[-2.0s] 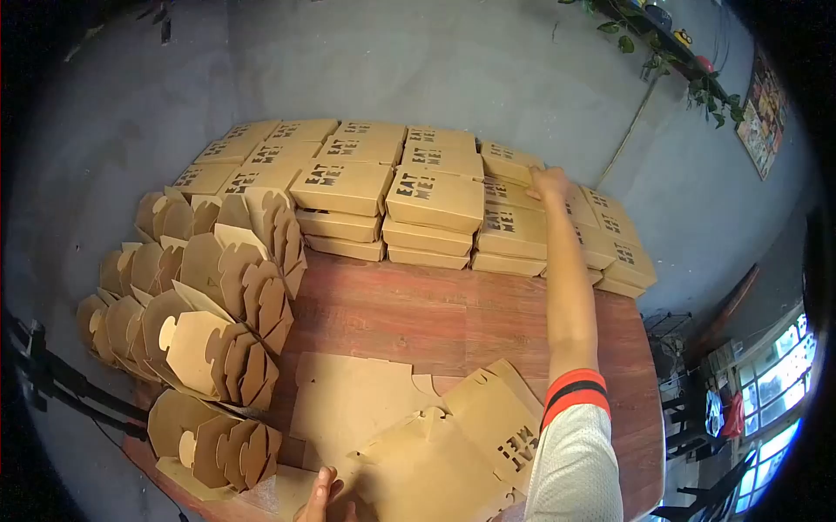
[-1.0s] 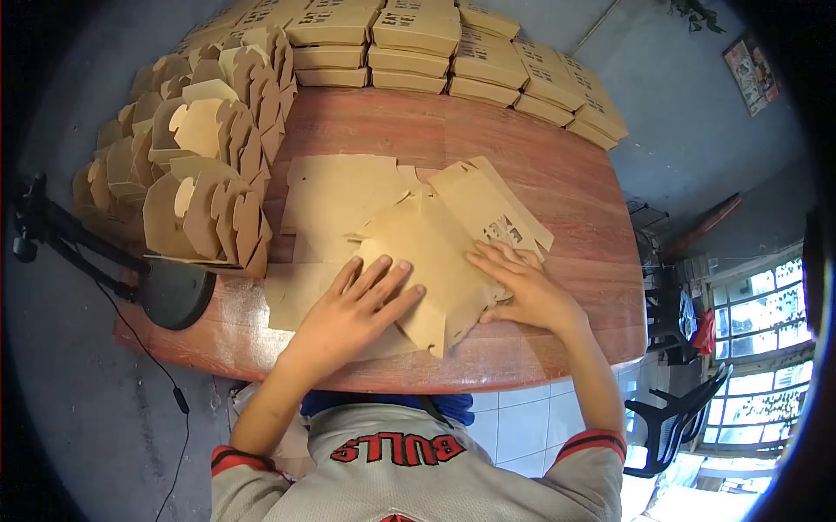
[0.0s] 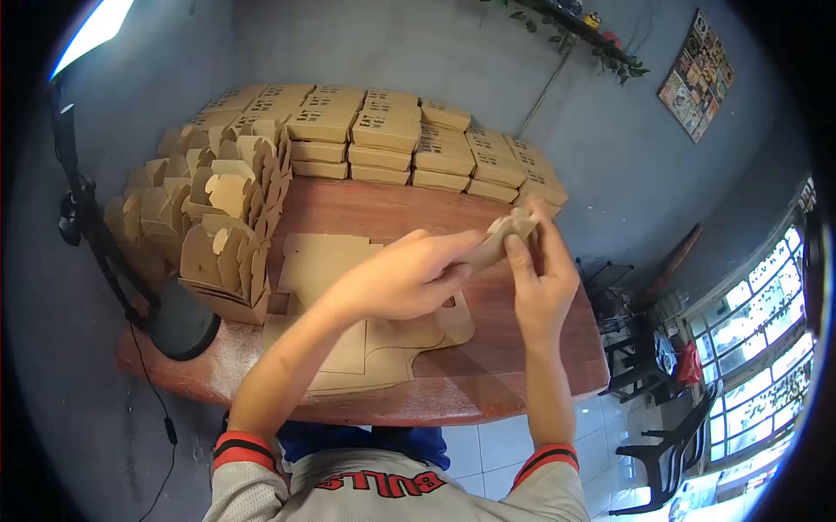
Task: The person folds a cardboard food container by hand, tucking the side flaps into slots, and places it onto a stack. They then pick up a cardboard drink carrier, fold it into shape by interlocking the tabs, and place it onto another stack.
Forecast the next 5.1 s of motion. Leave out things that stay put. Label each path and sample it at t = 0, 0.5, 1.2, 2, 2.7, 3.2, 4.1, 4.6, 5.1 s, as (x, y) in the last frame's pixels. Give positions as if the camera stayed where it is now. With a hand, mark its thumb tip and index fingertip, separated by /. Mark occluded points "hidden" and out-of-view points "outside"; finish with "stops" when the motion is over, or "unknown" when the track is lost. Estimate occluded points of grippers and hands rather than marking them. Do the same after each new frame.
brown EAT ME cardboard food container: (486, 251) (448, 303) (453, 308) (465, 273) (448, 229) (397, 261) (387, 263) (394, 259) (406, 265)
left hand: (456, 281)/(487, 250) (474, 273)/(474, 267) (470, 283)/(473, 274) (483, 294)/(480, 266) (392, 307)/(412, 292) (386, 315)/(392, 314) (396, 309)/(400, 306) (402, 317)/(407, 313) (399, 309)/(401, 310)
right hand: (509, 239)/(534, 201) (501, 270)/(505, 256) (489, 301)/(490, 286) (480, 326)/(476, 309) (510, 272)/(512, 254) (402, 340)/(407, 326) (413, 325)/(414, 312) (409, 324)/(431, 279) (425, 299)/(434, 276)

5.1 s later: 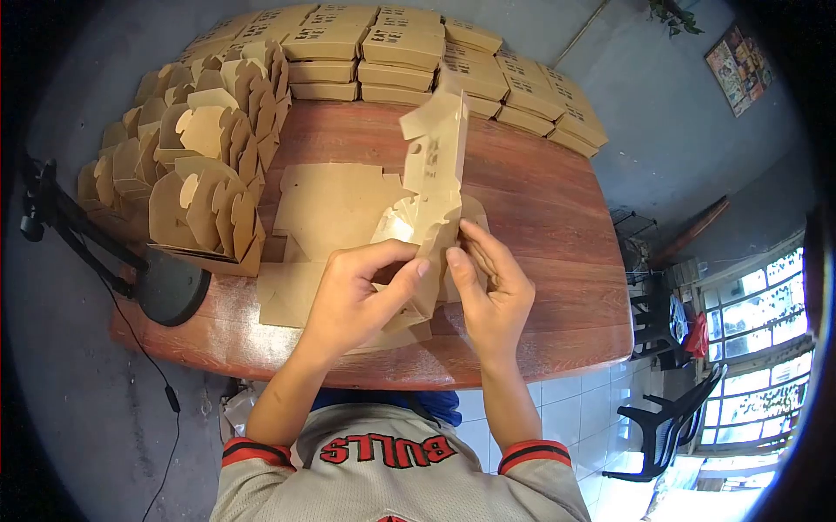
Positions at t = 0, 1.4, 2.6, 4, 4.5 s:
brown EAT ME cardboard food container: (428, 202) (432, 222) (413, 234) (428, 258) (447, 247)
left hand: (421, 267)/(424, 266) (356, 235)/(351, 217) (369, 266)/(383, 241) (384, 203)/(383, 191) (392, 207)/(392, 202)
right hand: (454, 252)/(467, 223) (488, 250)/(485, 227) (404, 239)/(398, 236) (446, 201)/(439, 179) (426, 210)/(453, 199)

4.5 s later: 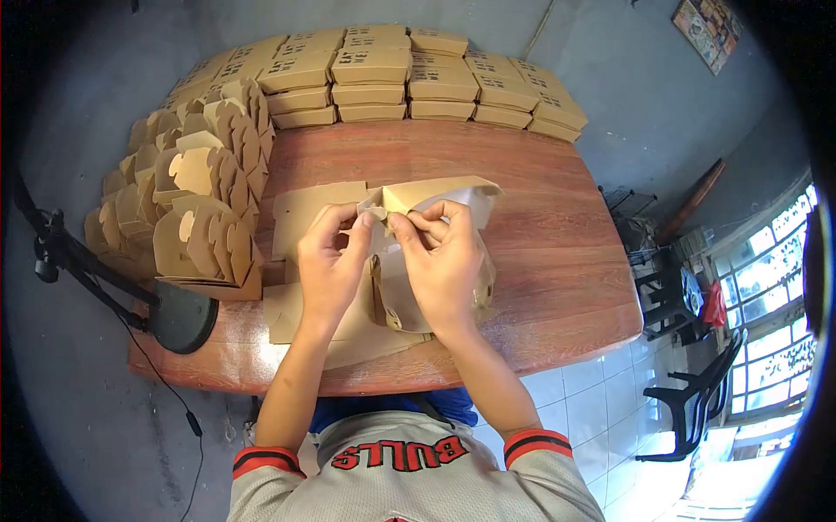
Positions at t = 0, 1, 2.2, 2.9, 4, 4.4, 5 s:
brown EAT ME cardboard food container: (425, 248) (421, 246) (420, 260) (422, 262) (395, 258) (386, 260) (396, 254)
left hand: (368, 218)/(369, 214) (372, 228)/(366, 223) (341, 218)/(333, 219) (423, 234)/(419, 234) (432, 242)/(433, 232) (426, 240)/(429, 226) (435, 252)/(430, 226)
right hand: (398, 216)/(423, 202) (392, 238)/(390, 226) (527, 201)/(529, 174) (474, 210)/(480, 200) (447, 231)/(451, 217) (437, 244)/(451, 229) (464, 212)/(474, 217)

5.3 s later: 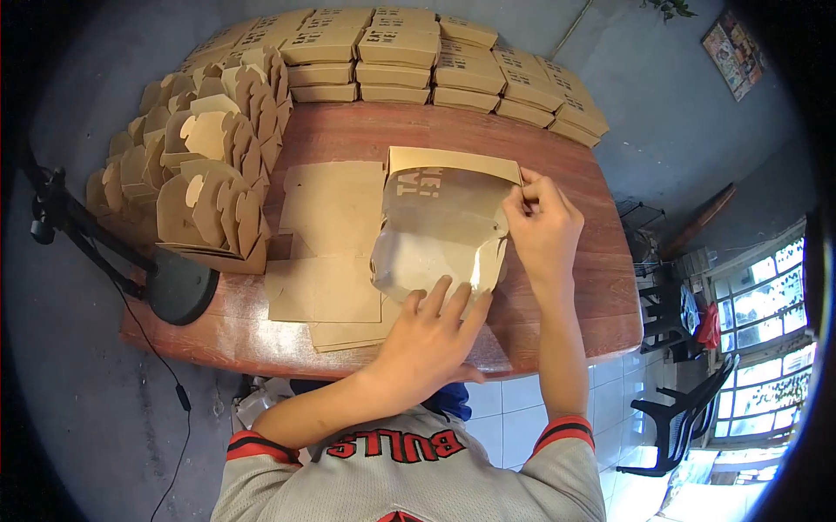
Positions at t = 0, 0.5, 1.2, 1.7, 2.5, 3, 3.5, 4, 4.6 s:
brown EAT ME cardboard food container: (444, 224) (441, 226) (433, 223) (420, 251) (413, 253) (418, 256) (412, 255) (412, 258) (419, 240)
left hand: (475, 340)/(485, 287) (459, 322)/(483, 297) (446, 313)/(466, 292) (445, 291)/(457, 274) (458, 302)/(471, 284) (347, 253)/(324, 208) (342, 247)/(352, 210) (353, 289)/(349, 227) (363, 281)/(346, 214)
right hand: (514, 189)/(525, 190) (505, 200)/(508, 189) (493, 206)/(489, 213) (474, 267)/(473, 228) (445, 297)/(473, 233) (438, 299)/(474, 230) (438, 295)/(470, 226) (444, 280)/(471, 222) (462, 260)/(484, 217)

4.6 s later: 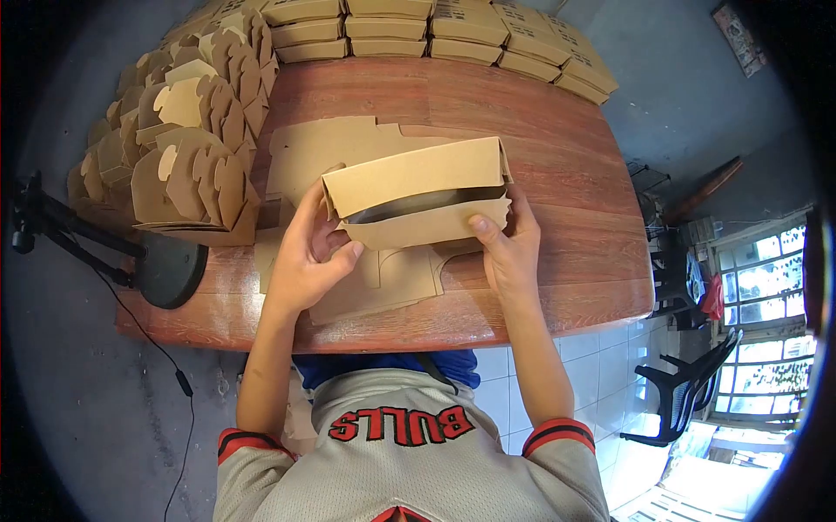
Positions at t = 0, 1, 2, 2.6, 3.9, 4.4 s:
brown EAT ME cardboard food container: (421, 196) (442, 182) (427, 189) (474, 191) (505, 226) (507, 232)
left hand: (360, 245)/(337, 172) (418, 245)/(363, 171) (397, 217)/(353, 160) (409, 230)/(378, 200) (471, 279)/(432, 201) (464, 289)/(442, 211)
right hand: (471, 217)/(492, 170) (513, 209)/(517, 180) (482, 209)/(514, 177) (535, 194)/(529, 183) (469, 280)/(516, 213) (468, 282)/(522, 207)

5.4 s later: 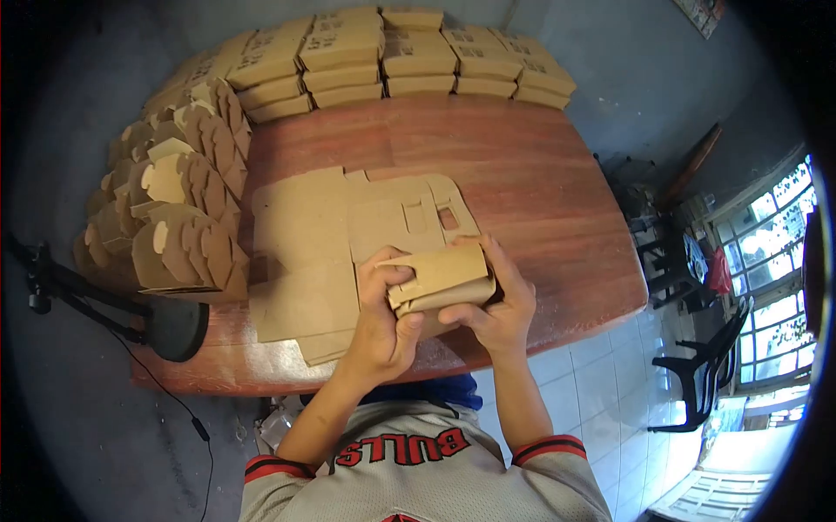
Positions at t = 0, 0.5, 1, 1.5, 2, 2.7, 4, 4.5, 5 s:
brown EAT ME cardboard food container: (438, 282) (405, 240) (480, 128) (424, 23) (419, 23) (409, 20) stops
brown cardboard drink carrier: (311, 258) (311, 258) (311, 258) (311, 258) (311, 258) (309, 261) (405, 134) (405, 135) (399, 164)
left hand: (426, 315)/(400, 266) (397, 285)/(417, 259) (379, 320)/(398, 305) (326, 310)/(299, 267) (324, 309)/(300, 265) (319, 348)/(300, 312) (283, 180)/(244, 143) (232, 180)/(182, 128) (294, 278)/(212, 144)
right hand: (431, 318)/(471, 234) (524, 292)/(490, 213) (544, 151)/(537, 130) (453, 12)/(456, 21) (448, 11)/(463, 17) (392, 297)/(371, 253) (530, 189)/(556, 133) (497, 166)/(567, 92) (472, 194)/(536, 117)

